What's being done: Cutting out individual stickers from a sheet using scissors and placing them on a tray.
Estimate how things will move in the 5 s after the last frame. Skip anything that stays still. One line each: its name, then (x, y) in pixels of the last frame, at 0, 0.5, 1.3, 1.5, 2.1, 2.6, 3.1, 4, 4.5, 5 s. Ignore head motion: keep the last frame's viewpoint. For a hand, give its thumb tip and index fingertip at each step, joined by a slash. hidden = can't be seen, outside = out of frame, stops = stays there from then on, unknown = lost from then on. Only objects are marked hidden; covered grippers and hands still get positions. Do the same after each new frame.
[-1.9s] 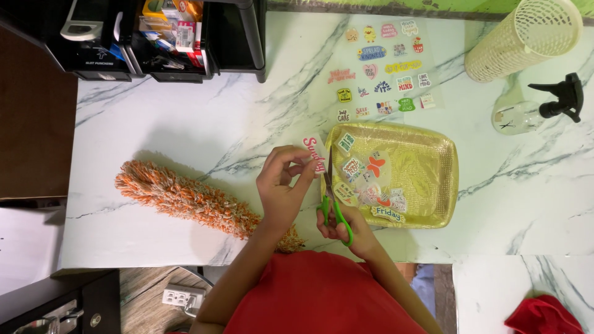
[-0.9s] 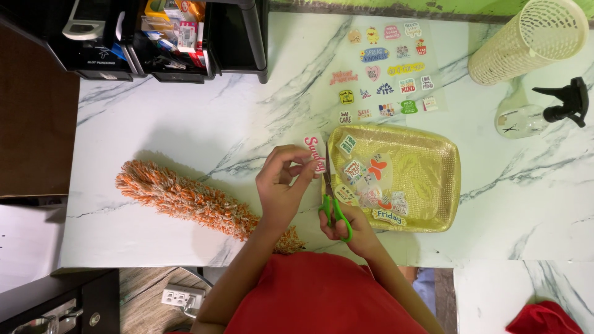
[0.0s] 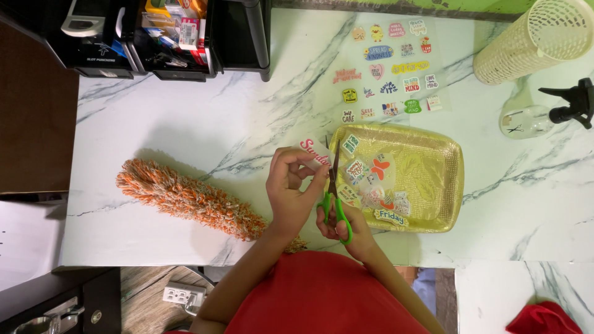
pink "Sunday" sticker: (316, 153) (315, 156) (314, 156) (314, 156) (317, 151) (321, 149) (326, 150) (326, 152) stops
left hand: (325, 169)/(311, 157) (326, 171)/(310, 163) (326, 171)/(308, 162) (326, 171)/(309, 163) (323, 169)/(311, 147) (320, 167)/(303, 146) (322, 167)/(313, 147) (327, 169)/(316, 152) (324, 168)/(318, 147) (322, 167)/(315, 147)

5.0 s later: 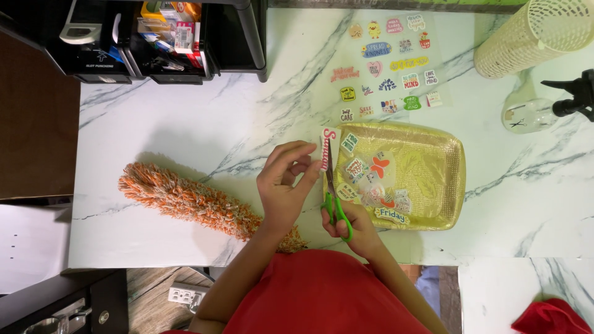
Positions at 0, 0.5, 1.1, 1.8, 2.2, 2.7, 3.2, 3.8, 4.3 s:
pink "Sunday" sticker: (328, 149) (330, 151) (330, 154) (329, 156) (330, 157) (332, 161) (330, 160) (327, 157) (319, 157)
left hand: (319, 165)/(312, 145) (325, 169)/(320, 151) (329, 172)/(324, 158) (327, 173)/(328, 165) (330, 175)/(331, 167) (334, 179)/(336, 168) (332, 177)/(333, 168) (330, 174)/(326, 167) (322, 169)/(314, 163)
right hand: (341, 226)/(329, 224) (350, 226)/(328, 222) (352, 226)/(328, 222) (357, 222)/(330, 220) (356, 221)/(330, 218) (356, 221)/(331, 216) (355, 218)/(331, 216) (354, 221)/(334, 219) (348, 223)/(335, 224)

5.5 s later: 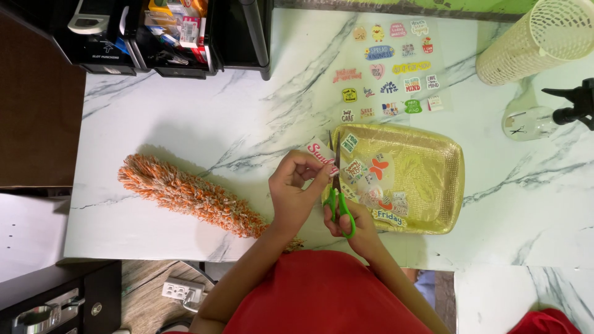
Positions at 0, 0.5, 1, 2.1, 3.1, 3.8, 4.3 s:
left hand: (328, 169)/(318, 166) (325, 170)/(316, 166) (328, 171)/(319, 166) (324, 166)/(318, 146) (325, 168)/(318, 153) (320, 164)/(315, 147) (313, 161)/(299, 141)

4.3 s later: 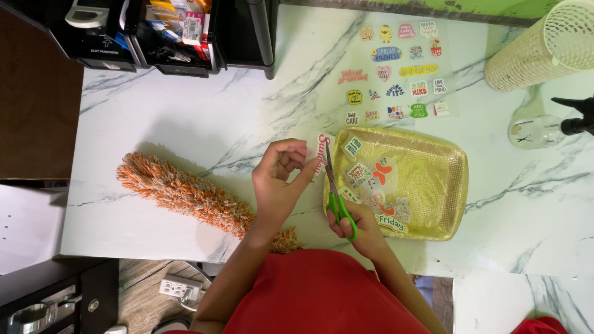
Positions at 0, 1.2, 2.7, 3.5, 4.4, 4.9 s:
pink "Sunday" sticker: (322, 152) (328, 154) (338, 160) (341, 159) (337, 162) (334, 163)
left hand: (317, 164)/(304, 144) (313, 158)/(311, 147) (328, 169)/(326, 158) (335, 172)/(332, 162) (328, 165)/(325, 156) (326, 164)/(325, 153)
right hand: (346, 222)/(336, 225) (344, 225)/(335, 226) (360, 228)/(334, 225) (363, 225)/(335, 224) (357, 224)/(334, 222) (356, 224)/(336, 221)

